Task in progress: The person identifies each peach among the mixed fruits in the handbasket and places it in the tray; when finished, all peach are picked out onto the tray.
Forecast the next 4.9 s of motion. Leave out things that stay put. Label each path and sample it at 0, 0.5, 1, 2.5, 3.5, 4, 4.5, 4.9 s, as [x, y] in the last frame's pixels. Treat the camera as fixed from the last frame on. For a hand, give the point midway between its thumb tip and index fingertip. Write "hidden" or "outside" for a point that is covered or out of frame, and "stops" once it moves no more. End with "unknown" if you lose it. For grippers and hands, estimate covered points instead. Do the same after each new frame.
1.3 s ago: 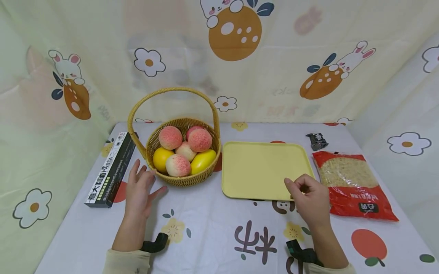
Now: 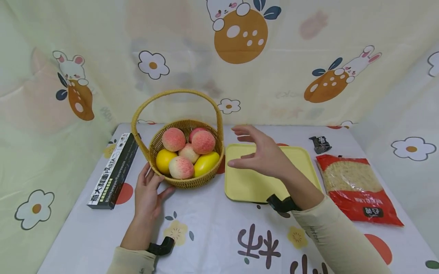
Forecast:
pink peach: [203, 142] [203, 142] [201, 143] [196, 140] [231, 138] [260, 143] [254, 142] [244, 145]
right hand: [237, 146] [204, 138] [199, 142] [199, 143] [232, 142] [258, 145] [254, 144] [245, 146]

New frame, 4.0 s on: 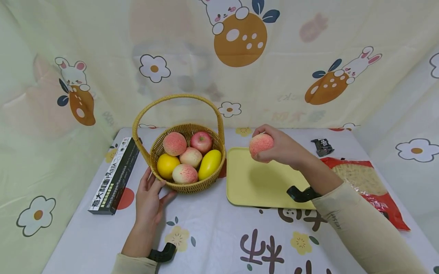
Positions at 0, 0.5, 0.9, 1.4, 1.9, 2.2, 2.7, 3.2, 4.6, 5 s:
pink peach: [261, 145] [255, 145] [245, 147] [239, 150] [236, 151] [235, 152] [236, 147] stops
right hand: [260, 147] [255, 146] [246, 149] [242, 151] [240, 151] [241, 151] [248, 148] [264, 144] [227, 149] [205, 142]

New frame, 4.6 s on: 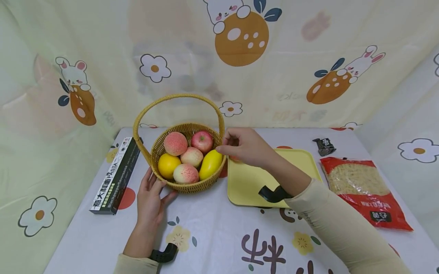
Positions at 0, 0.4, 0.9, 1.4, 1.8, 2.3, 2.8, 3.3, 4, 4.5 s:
pink and cream peach: [175, 144] [175, 144] [175, 144] [175, 143] [173, 144] [173, 144] [174, 143] [176, 142] [189, 143] [212, 146]
right hand: [228, 149] [206, 142] [189, 138] [179, 138] [174, 142] [175, 148] [178, 146] [179, 146] [192, 146] [212, 150]

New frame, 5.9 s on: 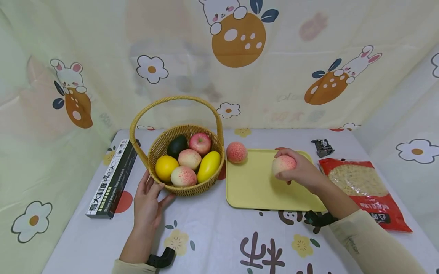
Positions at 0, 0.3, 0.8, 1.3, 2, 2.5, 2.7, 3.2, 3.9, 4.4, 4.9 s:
pink and cream peach: [284, 167] [286, 167] [273, 158] [263, 153] [258, 156] [258, 155] [259, 156] [262, 158] stops
right hand: [280, 165] [282, 164] [271, 159] [263, 154] [258, 157] [258, 157] [258, 156] [261, 157] [270, 158] [275, 159] [271, 163]

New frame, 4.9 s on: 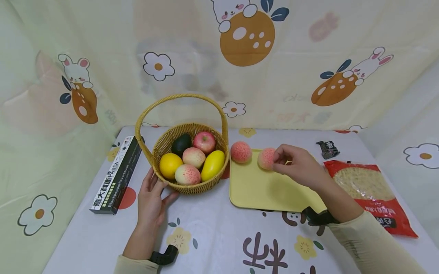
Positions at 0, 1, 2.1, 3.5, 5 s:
right hand: [276, 164] [203, 156] [184, 175] [188, 179] [188, 180]

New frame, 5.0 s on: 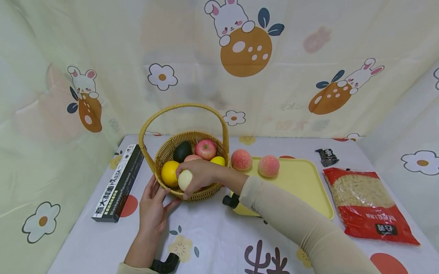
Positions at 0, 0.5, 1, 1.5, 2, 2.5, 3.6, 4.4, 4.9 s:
pale cream peach with pink blush: [188, 180] [188, 179] [186, 178] [195, 176] [239, 170] [275, 171] [299, 164] [294, 168] [294, 168]
right hand: [190, 186] [190, 185] [188, 183] [196, 180] [238, 174] [271, 174] [295, 163] [291, 166] [292, 166]

